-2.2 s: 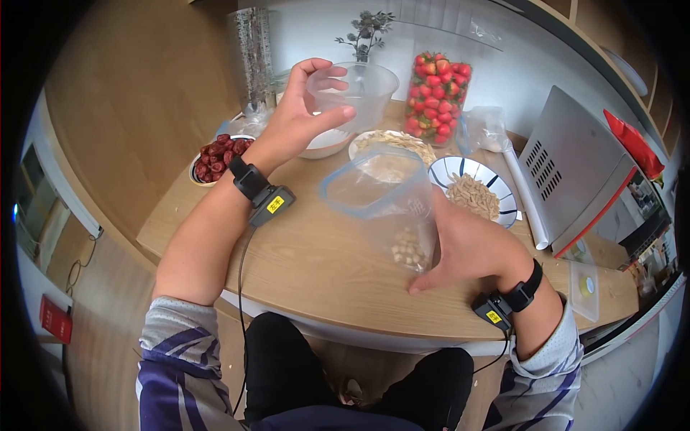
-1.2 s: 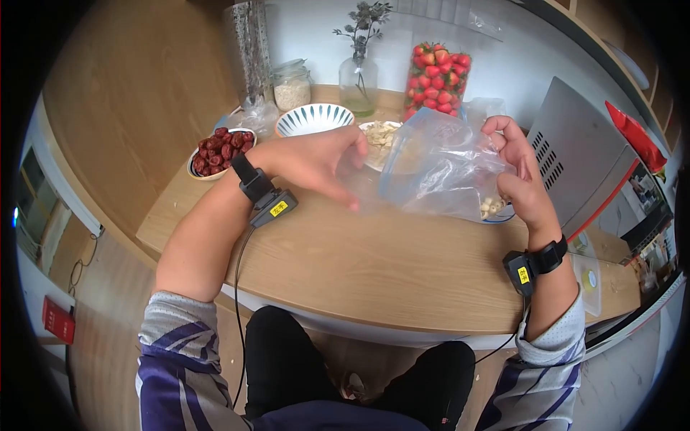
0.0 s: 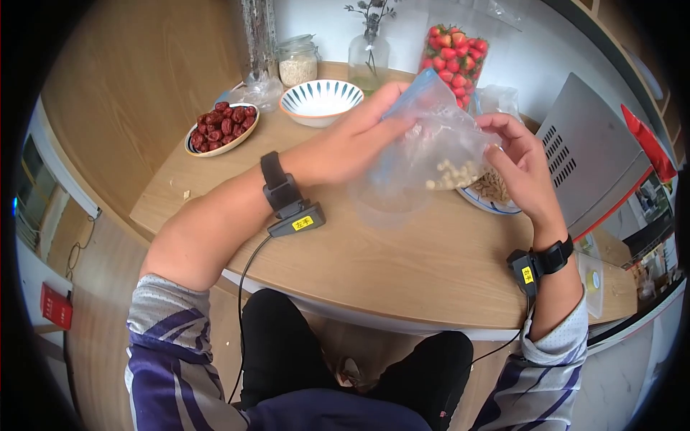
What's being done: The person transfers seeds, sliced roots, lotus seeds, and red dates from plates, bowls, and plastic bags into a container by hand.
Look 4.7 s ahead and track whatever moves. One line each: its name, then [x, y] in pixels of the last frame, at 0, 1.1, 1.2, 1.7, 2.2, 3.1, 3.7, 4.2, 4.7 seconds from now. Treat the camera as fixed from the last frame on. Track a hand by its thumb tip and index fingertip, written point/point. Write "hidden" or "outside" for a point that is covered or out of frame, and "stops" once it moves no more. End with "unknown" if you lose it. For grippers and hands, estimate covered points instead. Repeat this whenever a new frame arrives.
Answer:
clear round plastic container: [388, 194] [388, 194] [388, 194] [388, 194] [388, 194] [388, 194] [404, 166] [407, 166] [436, 152]
clear zip bag with blue seal: [433, 140] [436, 115] [438, 113] [437, 119] [447, 133] [511, 118] stops
handful of pale lotus seeds: [455, 175] [455, 158] [447, 159] [423, 168] [363, 201] [363, 201] [403, 178] [400, 181] [443, 169]
left hand: [411, 120]/[429, 102] [390, 133]/[409, 80] [387, 136]/[404, 78] [389, 134]/[390, 68] [378, 139]/[383, 73] [384, 202]/[411, 105] [389, 218]/[434, 114] [399, 203]/[436, 128] [376, 95]/[425, 124]
right hand: [484, 147]/[475, 121] [514, 134]/[502, 114] [518, 129]/[507, 108] [528, 119]/[520, 94] [545, 114]/[536, 93] [562, 125]/[561, 120] [479, 143]/[480, 112] [438, 194]/[438, 142] [433, 197]/[451, 122]

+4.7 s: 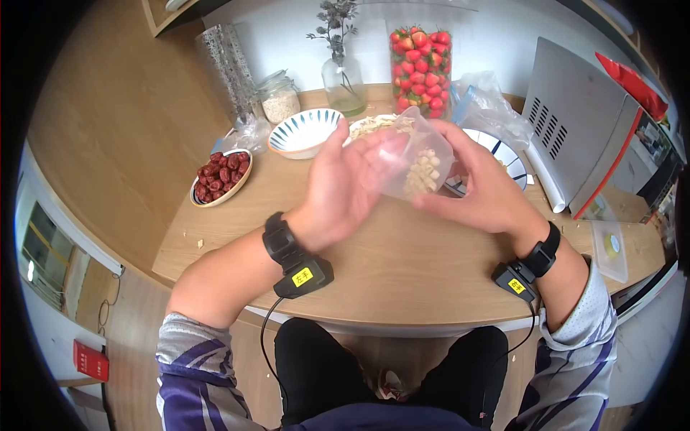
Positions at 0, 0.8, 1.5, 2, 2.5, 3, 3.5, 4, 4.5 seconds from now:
clear round plastic container: [414, 157] [397, 175] [395, 174] [408, 159] [407, 158] [405, 167] [401, 171] [389, 189] [388, 191]
handful of pale lotus seeds: [423, 172] [384, 197] [346, 162] [297, 137] [302, 136] [307, 136] [311, 136] stops
handful of pale lotus seeds: hidden hidden [375, 179] [399, 168] [399, 166] [394, 175] [392, 180] [385, 194] [385, 194]
left hand: [342, 119]/[398, 133] [371, 162]/[403, 154] [331, 144]/[351, 135] [296, 109]/[303, 110] [300, 104]/[291, 116] [296, 100]/[291, 113] [295, 99]/[289, 110] [296, 96]/[296, 102] [296, 90]/[299, 93]
right hand: [413, 204]/[417, 125] [405, 222]/[409, 144] [377, 222]/[410, 159] [386, 192]/[413, 152] [389, 196]/[412, 149] [390, 204]/[406, 155] [388, 212]/[403, 161] [382, 234]/[395, 173] [383, 236]/[395, 175]

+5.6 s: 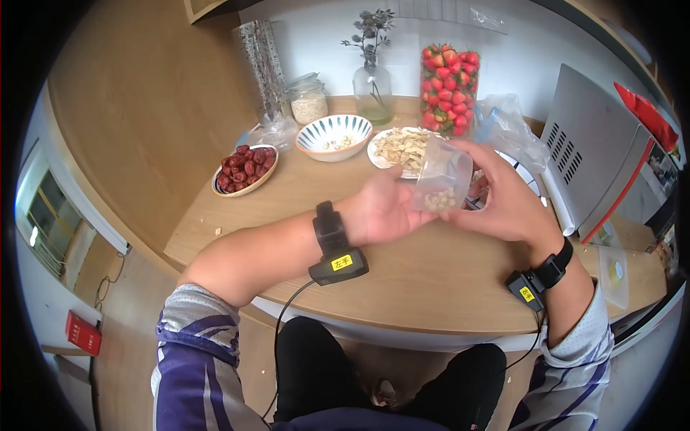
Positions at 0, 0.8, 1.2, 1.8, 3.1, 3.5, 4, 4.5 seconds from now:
clear round plastic container: [443, 177] [437, 170] [477, 188] [457, 199] [402, 213] stops
handful of pale lotus seeds: [439, 200] [410, 196] [387, 179] [296, 111] [323, 133] [341, 141] stops
left hand: [406, 160]/[450, 173] [420, 168]/[443, 171] [400, 155]/[387, 159] [293, 85]/[301, 101] [306, 83]/[318, 95] [302, 83]/[316, 92] [304, 84]/[320, 87] [304, 82]/[325, 84]
right hand: [451, 215]/[448, 141] [449, 211]/[452, 131] [475, 237]/[495, 173] [450, 262]/[465, 176] [409, 262]/[394, 195] stops

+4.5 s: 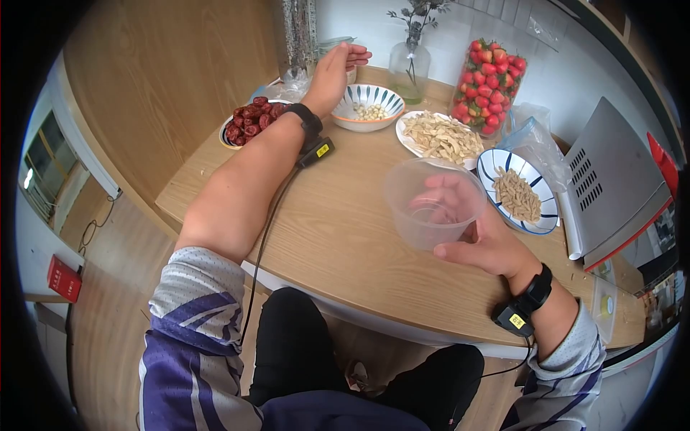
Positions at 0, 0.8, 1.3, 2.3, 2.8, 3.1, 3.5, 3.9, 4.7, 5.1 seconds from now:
handful of red dates: hidden hidden hidden [267, 107] [249, 88] [284, 73] [406, 102] [426, 112] [414, 115] [420, 112]
left hand: [344, 43]/[365, 50] [305, 84]/[282, 71] [291, 118]/[280, 107] [273, 116]/[273, 104] [259, 89]/[256, 86] [290, 44]/[299, 49] [408, 64]/[423, 77] [425, 78]/[436, 92] [412, 79]/[427, 85] [414, 78]/[425, 83]
right hand: [434, 255]/[426, 180] [431, 249]/[432, 177] [428, 250]/[428, 184] [429, 253]/[427, 185] [430, 252]/[427, 185] [428, 246]/[431, 181] [425, 235]/[436, 173] stops

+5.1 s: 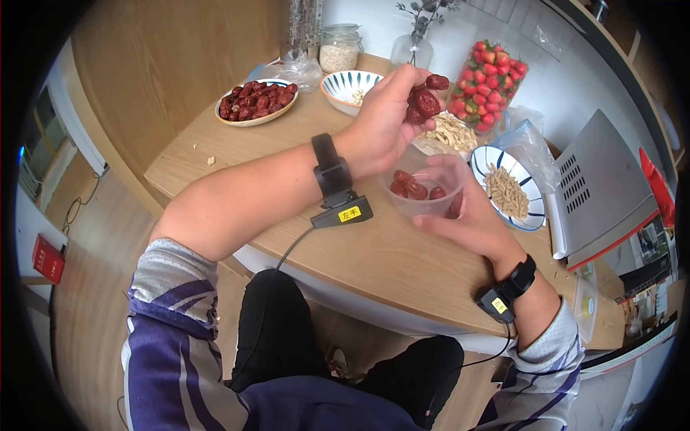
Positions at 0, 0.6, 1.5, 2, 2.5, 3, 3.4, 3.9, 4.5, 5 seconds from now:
handful of red dates: [424, 102] [416, 102] [421, 119] [420, 119] [418, 178] [425, 180] [424, 189] [425, 184] [427, 182] [429, 175]
left hand: [421, 70]/[431, 76] [414, 71]/[426, 77] [426, 85]/[435, 88] [431, 85]/[442, 88] [438, 90]/[450, 106] [448, 97]/[442, 129] [444, 154]/[433, 136] [452, 118]/[460, 113] [451, 100]/[467, 93] [437, 113]/[428, 79]

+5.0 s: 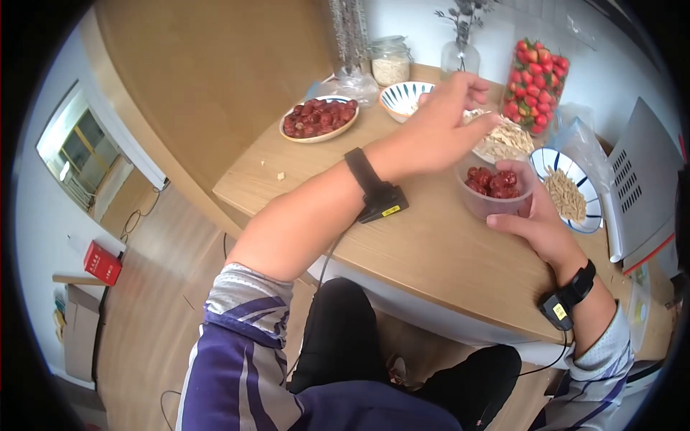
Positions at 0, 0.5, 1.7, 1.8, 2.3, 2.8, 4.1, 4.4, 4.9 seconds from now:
handful of red dates: [321, 116] [345, 104] [333, 82] [321, 77] [396, 69] [532, 131] [490, 126] [501, 137] [505, 128]
left hand: [495, 122]/[482, 87] [361, 106]/[360, 94] [339, 88]/[331, 80] [329, 80]/[320, 74] [391, 46]/[386, 52] [493, 94]/[495, 99] [471, 77]/[470, 83] [487, 93]/[480, 86] [482, 83]/[481, 83]

